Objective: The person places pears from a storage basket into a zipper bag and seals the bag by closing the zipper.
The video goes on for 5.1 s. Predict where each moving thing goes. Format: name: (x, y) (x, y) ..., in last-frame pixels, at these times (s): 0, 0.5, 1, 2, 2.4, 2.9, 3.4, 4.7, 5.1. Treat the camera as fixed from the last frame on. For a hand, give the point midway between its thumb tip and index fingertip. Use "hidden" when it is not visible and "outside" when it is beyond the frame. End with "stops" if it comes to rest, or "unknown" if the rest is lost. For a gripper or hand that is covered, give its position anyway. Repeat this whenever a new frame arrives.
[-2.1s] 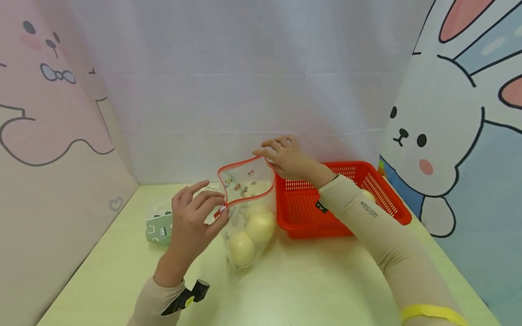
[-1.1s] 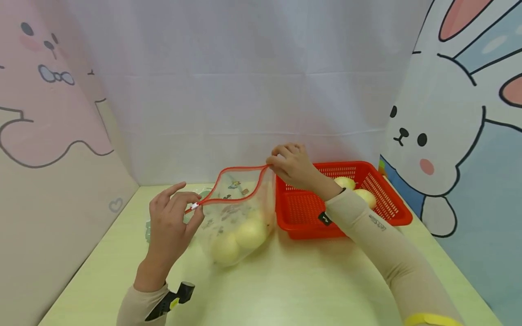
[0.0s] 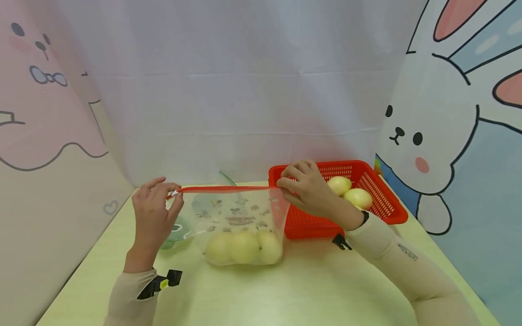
clear red-zipper bag of pears: (237, 225) (238, 225) (238, 225) (237, 224) (237, 225) (236, 226) (237, 232) (237, 236) (237, 236)
right hand: (279, 188) (278, 188) (278, 187) (278, 185) (272, 183) (249, 179) (218, 187) (189, 193) (194, 192)

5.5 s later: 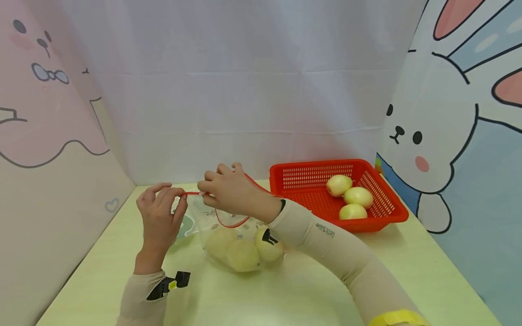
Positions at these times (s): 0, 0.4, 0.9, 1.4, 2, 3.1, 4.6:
clear red-zipper bag of pears: (240, 233) (239, 233) (240, 232) (239, 231) (238, 228) (233, 224) (236, 228)
left hand: (182, 196) (186, 194) (186, 193) (180, 194) (175, 194) (166, 198) (202, 228)
right hand: (205, 193) (212, 193) (219, 193) (227, 194) (241, 192) (273, 184) (271, 201)

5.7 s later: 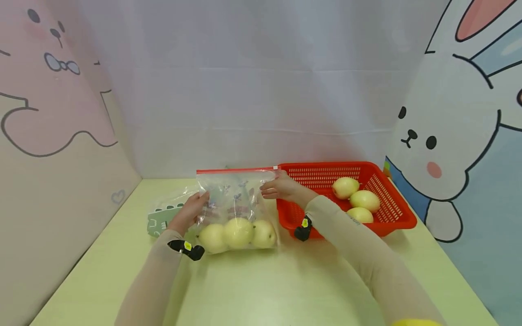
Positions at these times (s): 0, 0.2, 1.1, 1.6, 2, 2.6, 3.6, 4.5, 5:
clear zipper bag with green print: (171, 214) (171, 214) (178, 214) (180, 214) (182, 206) (135, 174) (230, 185) (244, 194) (233, 221)
right hand: (269, 179) (271, 178) (268, 176) (265, 176) (259, 176) (251, 181) (271, 181) (280, 198) (271, 213)

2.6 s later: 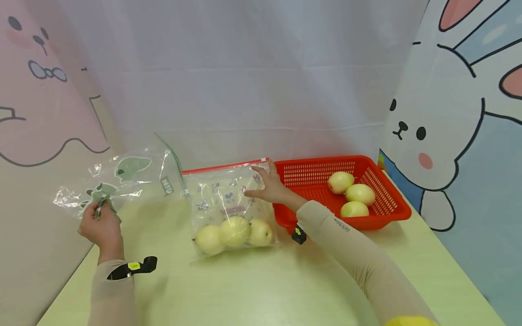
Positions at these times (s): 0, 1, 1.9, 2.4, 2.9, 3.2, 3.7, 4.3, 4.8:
clear zipper bag with green print: (128, 179) (226, 182) (241, 192) (232, 220) (234, 211) (235, 214) (234, 218) stops
left hand: (104, 199) (192, 195) (215, 193) (262, 204) (241, 198) (243, 201) (248, 205) stops
right hand: (247, 181) (267, 179) (277, 197) (268, 212) (277, 225) (280, 230) (303, 207) (330, 184) (334, 182)

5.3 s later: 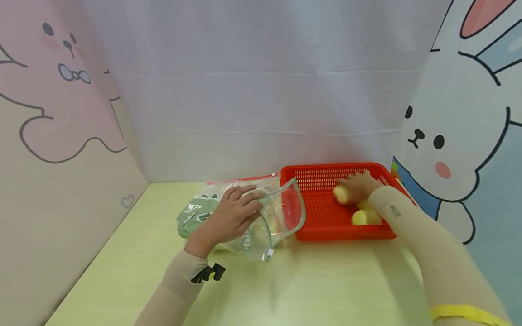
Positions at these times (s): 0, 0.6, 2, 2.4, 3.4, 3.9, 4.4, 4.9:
yellow pear: (344, 194) (335, 188) (277, 210) (249, 223) (243, 226) (238, 228) stops
left hand: (260, 212) (258, 210) (254, 197) (247, 191) (258, 192) stops
right hand: (337, 190) (331, 189) (269, 217) (271, 208) (320, 202) (363, 197) (374, 204) (363, 204)

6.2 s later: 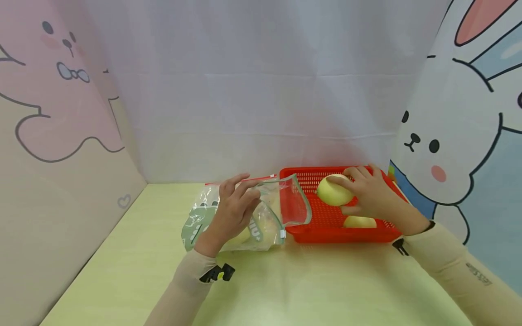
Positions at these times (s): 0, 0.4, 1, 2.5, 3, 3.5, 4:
yellow pear: (335, 190) (297, 204) (269, 215) (262, 220) stops
yellow pear: (360, 222) (360, 222) (360, 222) (360, 222) (350, 219) (347, 216) (330, 190)
right hand: (334, 194) (297, 210) (266, 222) (348, 212) (349, 218) (343, 218) (330, 193)

